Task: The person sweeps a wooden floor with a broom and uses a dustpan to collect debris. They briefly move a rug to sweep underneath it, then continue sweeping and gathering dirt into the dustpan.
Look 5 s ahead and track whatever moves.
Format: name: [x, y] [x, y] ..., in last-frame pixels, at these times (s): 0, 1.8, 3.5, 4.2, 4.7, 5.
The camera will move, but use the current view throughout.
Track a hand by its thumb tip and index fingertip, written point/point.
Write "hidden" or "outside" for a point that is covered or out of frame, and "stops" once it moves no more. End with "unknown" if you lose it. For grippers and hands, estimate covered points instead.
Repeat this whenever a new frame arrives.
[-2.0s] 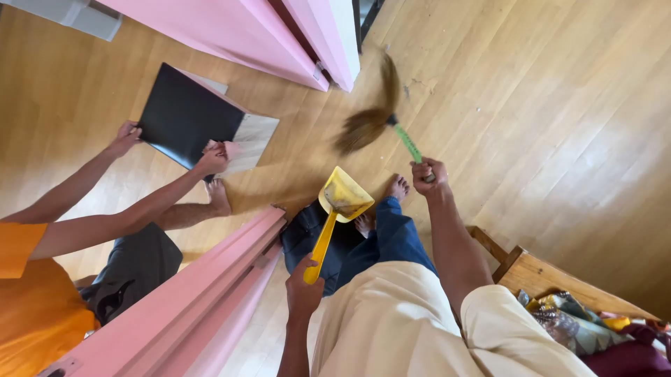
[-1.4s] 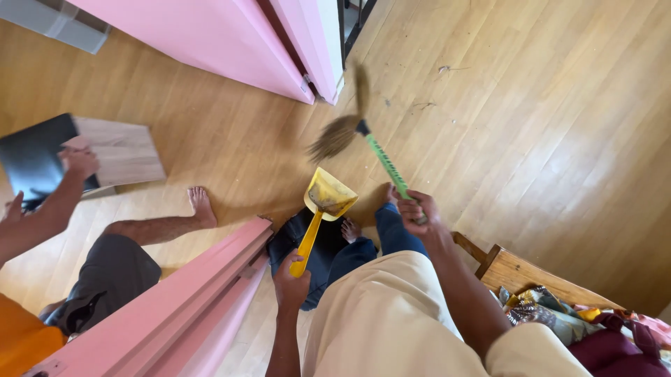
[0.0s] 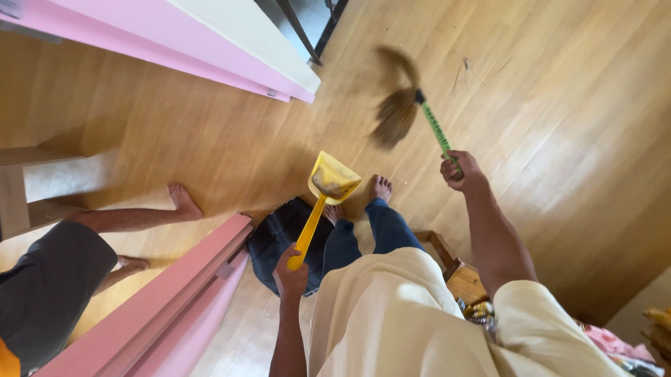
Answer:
green-handled grass broom: [429, 115] [407, 185] [445, 134] [486, 131] [461, 104] [401, 132]
yellow long-handled dustpan: [326, 193] [315, 210] [415, 52] [408, 42] [393, 35] [397, 27]
left hand: [304, 268]/[300, 257] [267, 270]/[247, 248] [384, 73]/[391, 60] [372, 68]/[374, 53] [362, 63]/[363, 48] [373, 57]/[372, 45]
right hand: [448, 151]/[443, 157] [403, 262]/[397, 260] [402, 176]/[404, 172] [426, 188]/[433, 191] [419, 159]/[434, 153] [382, 204]/[390, 198]

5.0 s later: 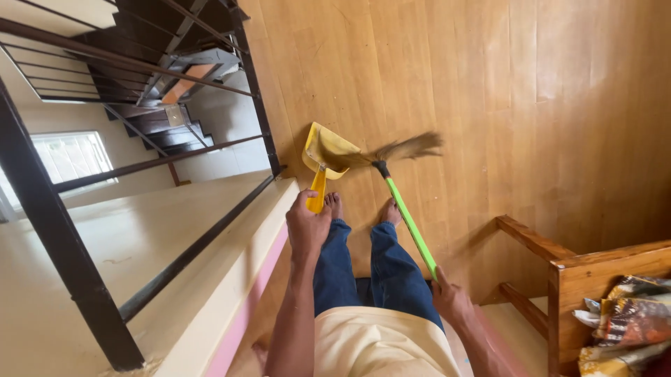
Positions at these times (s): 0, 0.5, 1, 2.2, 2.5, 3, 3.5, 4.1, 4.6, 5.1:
green-handled grass broom: [397, 197] [448, 207] [515, 140] [416, 130] [409, 95] [420, 181] [436, 213] [446, 254] [391, 265] [435, 280]
yellow long-handled dustpan: [325, 162] [335, 164] [325, 168] [298, 180] [303, 183] [316, 190] [327, 236] [335, 250] [327, 280] [315, 280]
left hand: [327, 206]/[317, 194] [324, 208]/[313, 203] [322, 225]/[310, 216] [310, 209]/[303, 217] [312, 231]/[300, 220] [315, 242]/[306, 234] [327, 275]/[321, 264] [330, 295]/[323, 281] [320, 316]/[311, 303] [304, 332]/[296, 315]
right hand: [436, 283]/[437, 266] [491, 307]/[495, 286] [533, 268]/[546, 249] [470, 233]/[476, 213] [437, 177]/[442, 165] [465, 293]/[470, 275] [422, 270]/[426, 265] [431, 356]/[437, 347] [379, 338]/[386, 325] outside/[427, 365]

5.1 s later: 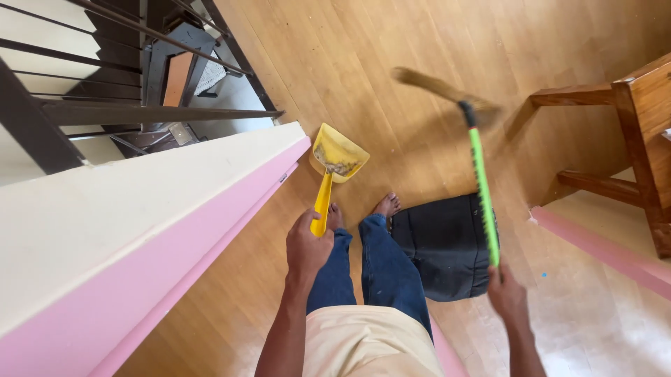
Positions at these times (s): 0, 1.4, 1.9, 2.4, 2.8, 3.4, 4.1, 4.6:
green-handled grass broom: [478, 157] [584, 92] [467, 106] [612, 33] [467, 23] outside [570, 140] [602, 174]
yellow long-handled dustpan: [331, 168] [375, 132] [405, 74] [360, 64] [337, 79] [344, 135] [420, 129] [471, 141]
left hand: [336, 228]/[321, 213] [372, 193]/[356, 176] [413, 138]/[408, 118] [362, 133]/[350, 115] [347, 156]/[334, 143] [375, 209]/[359, 204] [425, 213]/[413, 202] [457, 219]/[443, 206]
right hand: [491, 269]/[497, 256] [572, 211]/[575, 197] [526, 212]/[517, 209] [623, 158]/[625, 149] [507, 88]/[504, 95] [621, 63]/[610, 67] [612, 245]/[608, 242] [624, 310]/[630, 298]

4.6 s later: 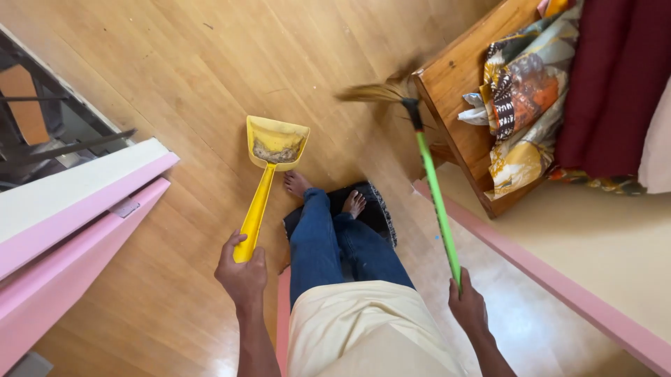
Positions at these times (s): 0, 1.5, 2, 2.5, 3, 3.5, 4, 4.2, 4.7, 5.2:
green-handled grass broom: [428, 160] [395, 213] [352, 135] [396, 218] [443, 165] [429, 164] stops
yellow long-handled dustpan: [273, 161] [256, 144] [262, 143] [276, 137] [315, 114] [313, 119] stops
black-backed grey and white rug: [346, 217] [346, 217] [346, 217] [346, 217] [346, 217] [346, 217] [346, 217] [386, 272] [406, 305] outside
left hand: [260, 245]/[245, 235] [228, 209]/[224, 185] [240, 207]/[232, 171] [262, 187]/[265, 160] [321, 140]/[344, 106] [364, 149]/[378, 110] [323, 202]/[324, 197] [345, 198]/[349, 193] [361, 216]/[358, 208] [465, 257]/[444, 242]
right hand: [448, 281]/[456, 268] [366, 303]/[372, 297] [335, 264]/[343, 253] [428, 287]/[418, 275] [484, 164]/[477, 153] [437, 205]/[434, 187] [297, 244]/[294, 243] [287, 251]/[280, 253] [322, 284]/[322, 287] outside

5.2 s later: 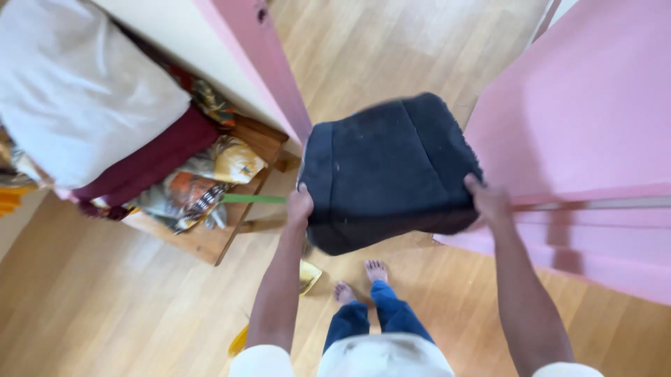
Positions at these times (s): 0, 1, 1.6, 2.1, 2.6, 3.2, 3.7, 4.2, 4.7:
black-backed grey and white rug: [386, 173] [414, 235] [391, 249] [397, 273] [414, 301] [405, 325] [479, 353] [458, 272] [439, 331]
left hand: [304, 183]/[307, 194] [293, 222]/[292, 223] [276, 264]/[275, 260] [271, 273]/[272, 273] [321, 280]/[319, 283] [421, 375]/[421, 375] outside [384, 289]/[388, 278] [387, 250]/[390, 246]
right hand: [463, 176]/[480, 182] [529, 214]/[532, 215] [504, 222]/[512, 230] [505, 242]/[521, 260] [506, 295]/[512, 296] [429, 311]/[434, 285] [488, 351]/[493, 343] [479, 292]/[483, 295] outside

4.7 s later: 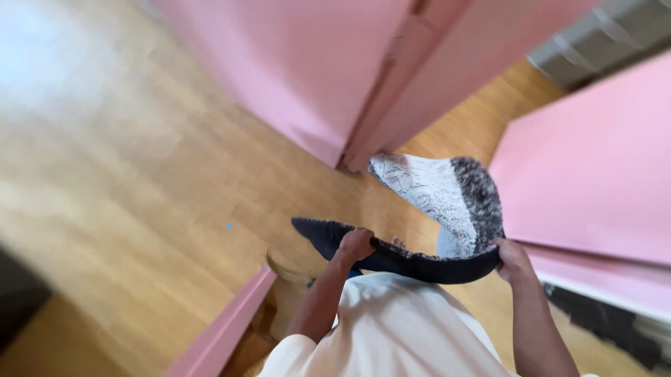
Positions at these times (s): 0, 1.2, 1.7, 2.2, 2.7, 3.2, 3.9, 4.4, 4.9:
green-handled grass broom: [288, 274] [288, 274] [288, 274] [288, 274] [288, 274] [288, 274] [327, 308] [341, 258] [307, 205]
yellow long-handled dustpan: [392, 321] [392, 321] [392, 321] [392, 321] [392, 321] [392, 321] [397, 332] [368, 313] [308, 250]
black-backed grey and white rug: [451, 232] [546, 141] [464, 138] stops
left hand: [374, 246]/[370, 242] [447, 156]/[444, 151] [406, 229]/[397, 226] [340, 230]/[331, 229] [381, 322]/[375, 323] outside [448, 364]/[436, 372] [413, 368]/[399, 372] [338, 306]/[321, 310]
right hand: [490, 242]/[488, 237] [548, 216]/[545, 216] [459, 229]/[454, 233] [388, 195]/[385, 197] [354, 244]/[354, 244] [336, 336]/[341, 335] [318, 303]/[319, 299] [413, 245]/[411, 240] [386, 214]/[380, 211]

